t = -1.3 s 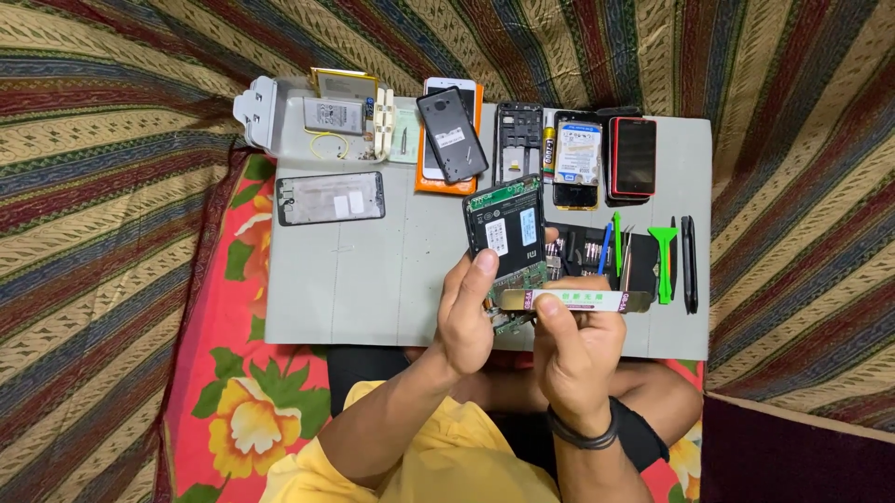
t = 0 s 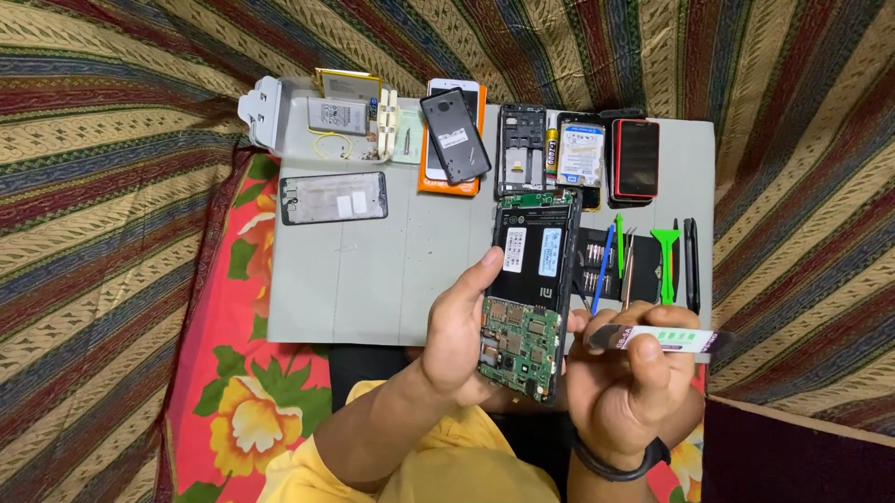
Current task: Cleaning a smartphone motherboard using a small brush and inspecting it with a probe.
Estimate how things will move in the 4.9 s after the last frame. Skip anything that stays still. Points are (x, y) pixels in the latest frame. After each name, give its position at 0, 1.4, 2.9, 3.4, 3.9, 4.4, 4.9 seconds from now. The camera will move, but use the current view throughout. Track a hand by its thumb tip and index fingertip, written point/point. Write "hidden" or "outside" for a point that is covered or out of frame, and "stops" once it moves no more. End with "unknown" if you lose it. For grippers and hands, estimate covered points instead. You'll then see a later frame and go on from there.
opened Mi smartphone with green motherboard: (530, 293) (527, 293) (541, 289) (531, 281) (516, 276) (527, 284) (531, 286)
flat metal pry tool with white label: (663, 340) (644, 334) (710, 349) (665, 322) (637, 340) (577, 359) (557, 353)
left hand: (494, 254)/(557, 255) (496, 254)/(549, 253) (497, 255)/(569, 250) (489, 260)/(559, 246) (475, 261)/(543, 244) (482, 266)/(549, 256) (490, 273)/(554, 256)
right hand: (643, 340)/(661, 314) (627, 332)/(642, 309) (661, 336)/(706, 306) (647, 436)/(679, 293) (635, 350)/(668, 301) (545, 364)/(570, 323) (533, 360)/(546, 320)

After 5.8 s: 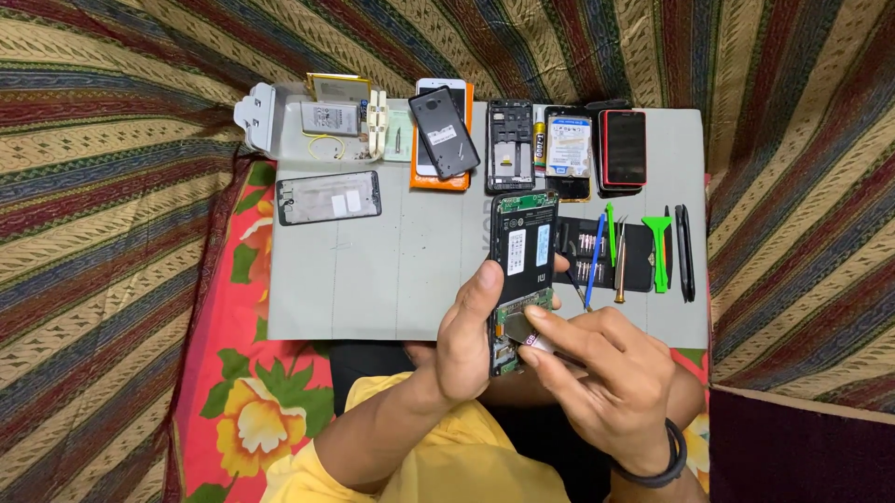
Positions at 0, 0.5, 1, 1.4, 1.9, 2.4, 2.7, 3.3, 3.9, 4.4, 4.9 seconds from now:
opened Mi smartphone with green motherboard: (524, 282) (526, 283) (526, 282) (528, 284) (529, 285) (532, 286) (533, 286) (537, 286) stops
flat metal pry tool with white label: (548, 344) (551, 342) (551, 341) (553, 343) (554, 344) (558, 344) (558, 344) (567, 346) stops
left hand: (484, 269)/(548, 255) (489, 269)/(551, 256) (489, 270)/(553, 258) (494, 270)/(559, 267) (495, 273)/(561, 267) (503, 273)/(565, 267) (501, 275)/(567, 268) (506, 273)/(570, 259) (511, 278)/(576, 272) stops

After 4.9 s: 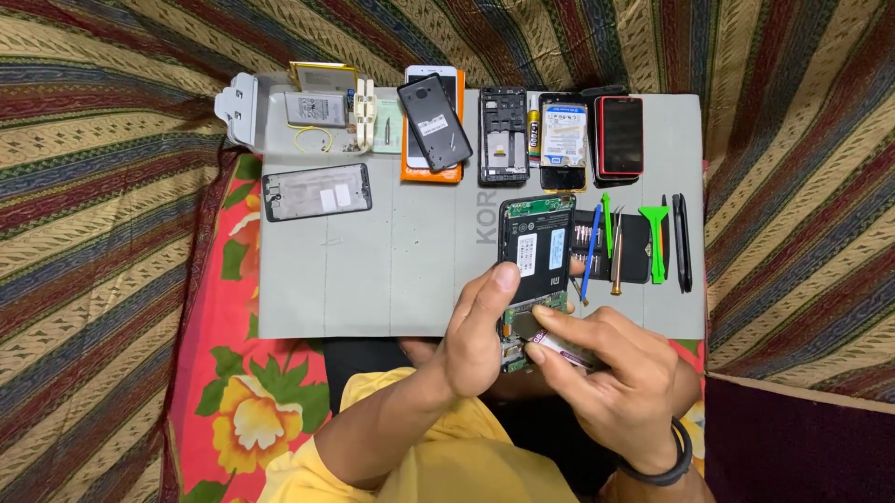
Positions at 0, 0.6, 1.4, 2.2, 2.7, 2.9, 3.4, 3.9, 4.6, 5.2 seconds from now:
opened Mi smartphone with green motherboard: (536, 284) (536, 282) (535, 281) (535, 285) (534, 286) (533, 285) (532, 282) (523, 279) (520, 304) (532, 313)
flat metal pry tool with white label: (559, 347) (561, 348) (561, 344) (561, 343) (561, 343) (560, 342) (557, 337) (556, 336) (619, 403) (608, 426)
left hand: (505, 269)/(571, 266) (506, 271)/(571, 265) (505, 271)/(571, 263) (506, 272)/(571, 268) (505, 274)/(570, 267) (504, 272)/(568, 268) (506, 269)/(565, 264) (495, 267)/(551, 268) (479, 279)/(524, 286) (490, 284)/(533, 293)
right hand: (534, 349)/(546, 312) (533, 351)/(546, 315) (533, 355)/(540, 317) (532, 355)/(540, 315) (531, 353)/(538, 314) (530, 351)/(538, 315) (533, 349)/(538, 311) (532, 350)/(534, 313) (584, 425)/(591, 379) (547, 440)/(575, 401)

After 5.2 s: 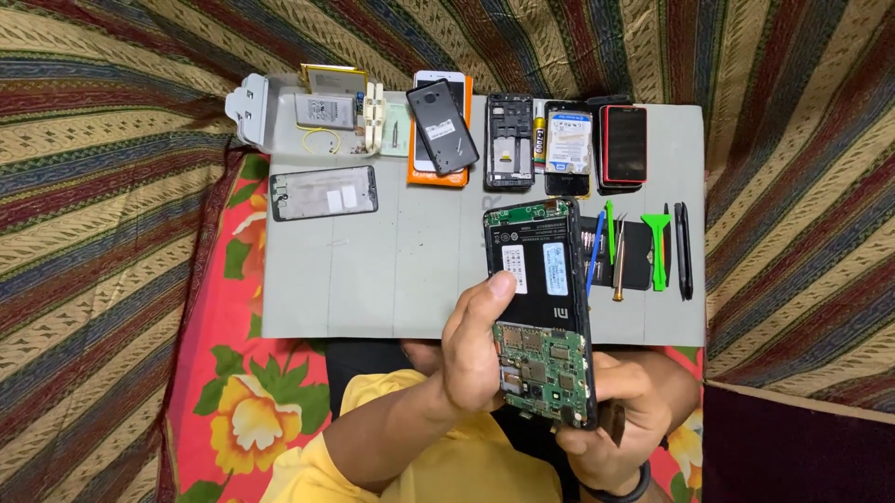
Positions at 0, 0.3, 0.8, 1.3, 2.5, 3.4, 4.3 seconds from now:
opened Mi smartphone with green motherboard: (540, 312) (541, 315) (541, 317) (543, 315) (546, 282) (557, 272) (484, 309)
flat metal pry tool with white label: (614, 422) (615, 431) (611, 437) (612, 435) (642, 316) (659, 341) (573, 344)
left hand: (500, 282)/(542, 292) (502, 282)/(540, 302) (504, 285)/(549, 298) (503, 283)/(556, 295) (527, 318)/(564, 285) (543, 338)/(558, 286) (542, 333)/(489, 247)
right hand: (554, 435)/(581, 398) (550, 437)/(582, 403) (537, 431)/(581, 407) (548, 433)/(579, 401) (599, 341)/(595, 311) (603, 346)/(623, 315) (573, 358)/(571, 323)

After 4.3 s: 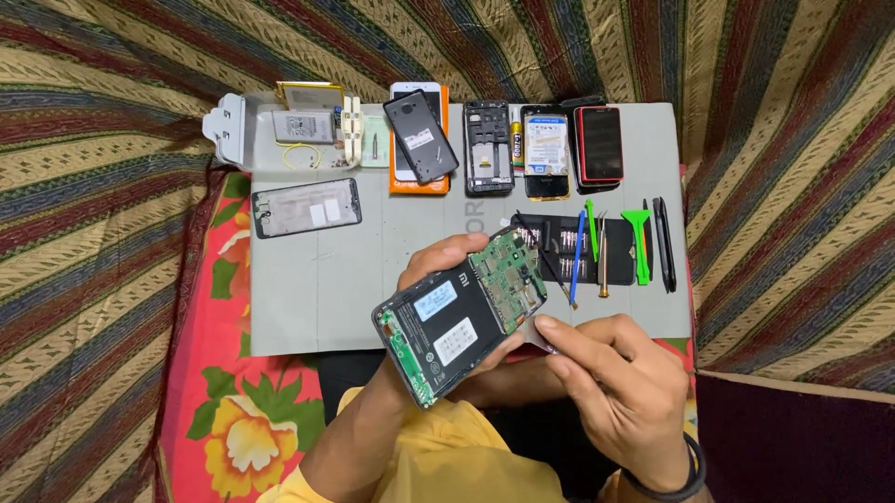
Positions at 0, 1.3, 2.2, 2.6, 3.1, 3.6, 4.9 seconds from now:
opened Mi smartphone with green motherboard: (460, 314) (459, 334) (467, 340) (462, 318) (452, 278) (429, 262) (496, 306)
flat metal pry tool with white label: (551, 344) (546, 351) (572, 402) (587, 387) (631, 253) (588, 232) (583, 243)
left hand: (520, 335)/(460, 254) (525, 345)/(453, 271) (520, 373)/(484, 265) (505, 370)/(461, 248) (485, 329)/(448, 219) (464, 293)/(422, 224) (524, 371)/(498, 251)
right hand: (552, 357)/(547, 323) (539, 371)/(543, 332) (541, 404)/(544, 346) (561, 405)/(571, 337) (616, 264)/(625, 231) (567, 239)/(578, 223) (623, 228)/(620, 228)

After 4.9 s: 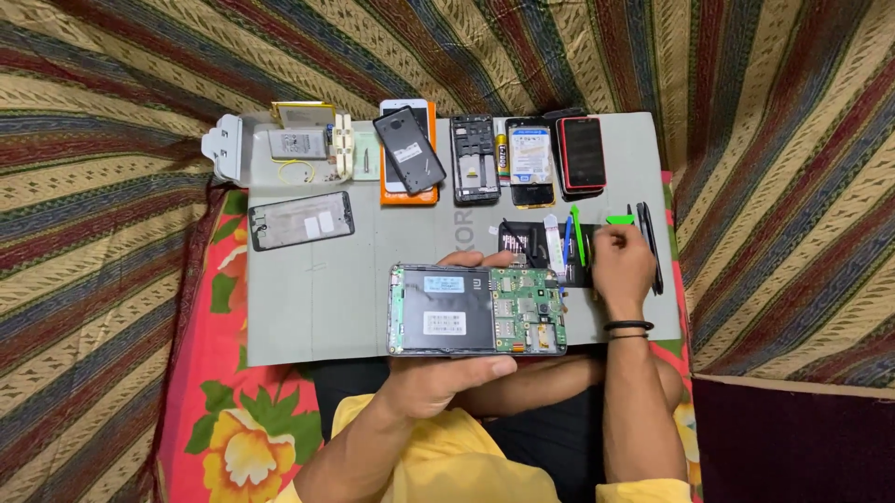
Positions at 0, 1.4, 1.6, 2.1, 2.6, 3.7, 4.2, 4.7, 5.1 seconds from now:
opened Mi smartphone with green motherboard: (477, 310) (506, 391) (506, 393) (504, 395) (457, 342) (472, 325) (474, 324) (468, 319) (464, 306)
curved metal tweezers: hidden (699, 262) (699, 262) (694, 264) (674, 263) (615, 343) (609, 340) (608, 338) (599, 329)
left hand: (505, 372)/(478, 258) (524, 391)/(505, 427) (526, 397)/(508, 430) (523, 408)/(507, 433) (497, 381)/(468, 266) (497, 383)/(476, 270) (497, 383)/(476, 267) (493, 376)/(472, 266) (491, 363)/(467, 258)
right hand: (606, 236)/(604, 236) (704, 265)/(696, 247) (702, 265)/(687, 240) (692, 257)/(678, 247) (677, 260)/(658, 239) (609, 345)/(600, 332) (607, 342)/(596, 332) (605, 343)/(594, 331) (591, 334)/(583, 325)

